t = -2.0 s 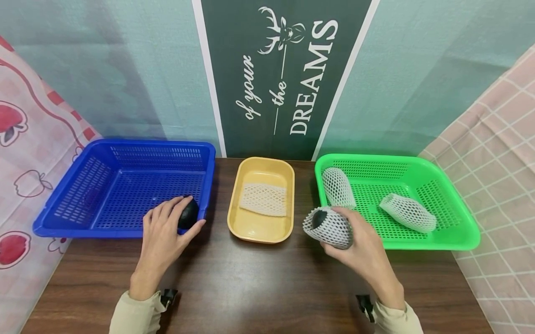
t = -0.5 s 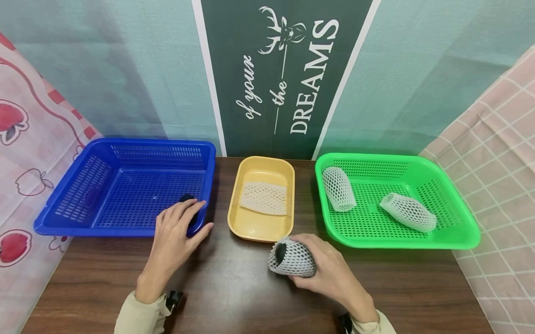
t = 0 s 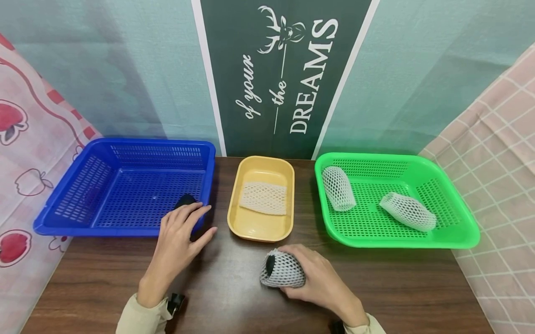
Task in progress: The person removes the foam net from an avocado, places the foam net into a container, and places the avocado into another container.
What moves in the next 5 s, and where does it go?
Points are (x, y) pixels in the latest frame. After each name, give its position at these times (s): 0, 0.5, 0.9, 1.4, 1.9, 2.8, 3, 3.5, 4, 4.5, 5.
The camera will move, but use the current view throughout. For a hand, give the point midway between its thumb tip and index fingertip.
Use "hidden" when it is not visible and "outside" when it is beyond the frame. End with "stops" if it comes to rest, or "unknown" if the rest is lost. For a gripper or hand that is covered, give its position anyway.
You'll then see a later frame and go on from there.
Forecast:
dark avocado: (283, 269) (278, 273) (277, 274) (277, 271) (278, 272) (278, 272) (277, 273) (274, 274) (271, 274) (268, 274) (262, 270)
left hand: (215, 220) (217, 222) (219, 225) (230, 233) (248, 247) (272, 273) (275, 274) (276, 277) (276, 277) (276, 278) (269, 274)

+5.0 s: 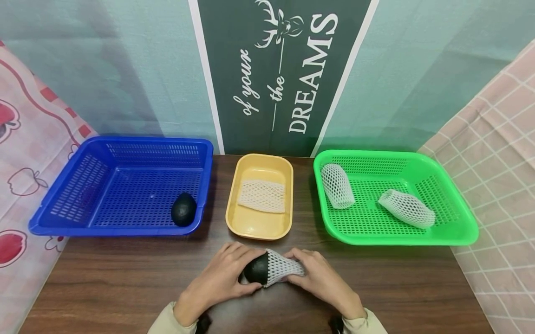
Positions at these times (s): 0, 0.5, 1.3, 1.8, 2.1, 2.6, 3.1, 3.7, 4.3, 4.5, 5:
dark avocado: (261, 268) (252, 256) (233, 235) (221, 225) (208, 217) (190, 209) (166, 201) (157, 202) (161, 205) stops
white foam net sleeve: (283, 267) (290, 255) (283, 227) (269, 218) (262, 216) stops
left hand: (268, 273) (255, 260) (236, 238) (222, 229) (207, 221) (189, 214) (165, 206) (156, 206) (165, 202) stops
right hand: (289, 272) (296, 259) (296, 230) (282, 220) (274, 218) (269, 220) (271, 221) (277, 220) (284, 219) (288, 217) (289, 218)

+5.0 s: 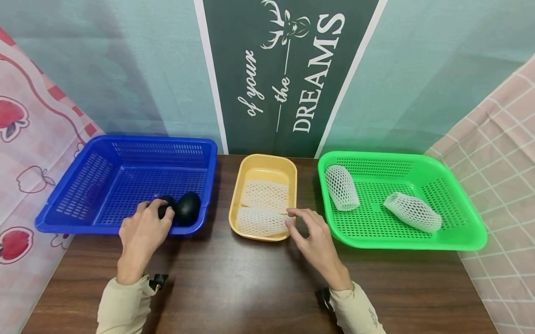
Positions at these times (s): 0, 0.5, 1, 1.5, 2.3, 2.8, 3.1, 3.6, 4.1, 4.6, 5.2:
left hand: (169, 204) (170, 202) (176, 202) (202, 204) stops
right hand: (293, 220) (294, 220) (297, 219) (302, 216) (324, 203) (341, 196) (346, 193) (360, 181) (354, 173) (352, 168) (344, 164)

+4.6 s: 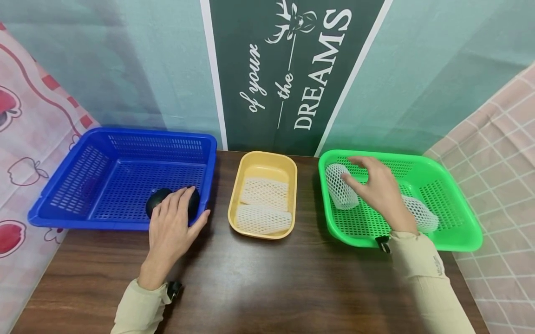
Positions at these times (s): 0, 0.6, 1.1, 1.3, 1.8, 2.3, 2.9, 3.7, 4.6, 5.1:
right hand: (353, 168) (345, 163) (339, 172) (339, 173) (340, 178) (339, 176) (340, 177) (348, 173) (347, 176) (338, 183)

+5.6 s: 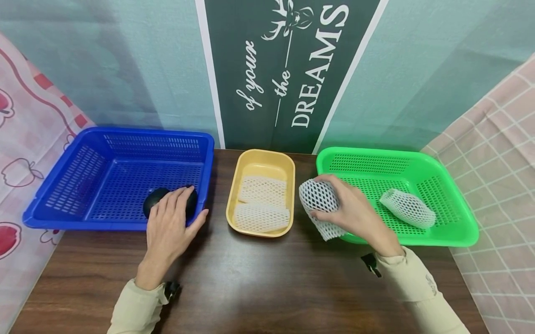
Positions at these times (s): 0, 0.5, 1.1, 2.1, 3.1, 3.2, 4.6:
dark avocado: (319, 199) (308, 216) (298, 231) (282, 259) (277, 269) (277, 269) (273, 269)
white foam net sleeve: (323, 208) (312, 224) (301, 239) (285, 264) (280, 272) (281, 272) (284, 270)
left hand: (201, 201) (203, 201) (201, 204) (224, 220) (233, 229) (238, 236) (273, 273)
right hand: (318, 197) (305, 214) (299, 229) (285, 261) (280, 273) (281, 274) (288, 273)

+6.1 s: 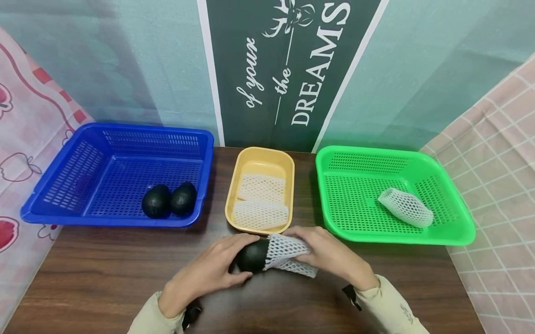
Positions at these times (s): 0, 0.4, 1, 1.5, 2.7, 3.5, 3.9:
dark avocado: (256, 255) (245, 243) (208, 214) (179, 199) (126, 189) stops
white foam net sleeve: (288, 253) (295, 236) (291, 190) (272, 170) (260, 162) stops
left hand: (260, 259) (247, 249) (207, 217) (180, 200) (125, 191) (125, 195) (124, 196)
right hand: (293, 251) (301, 232) (298, 188) (281, 167) (268, 158) (266, 176) (269, 171)

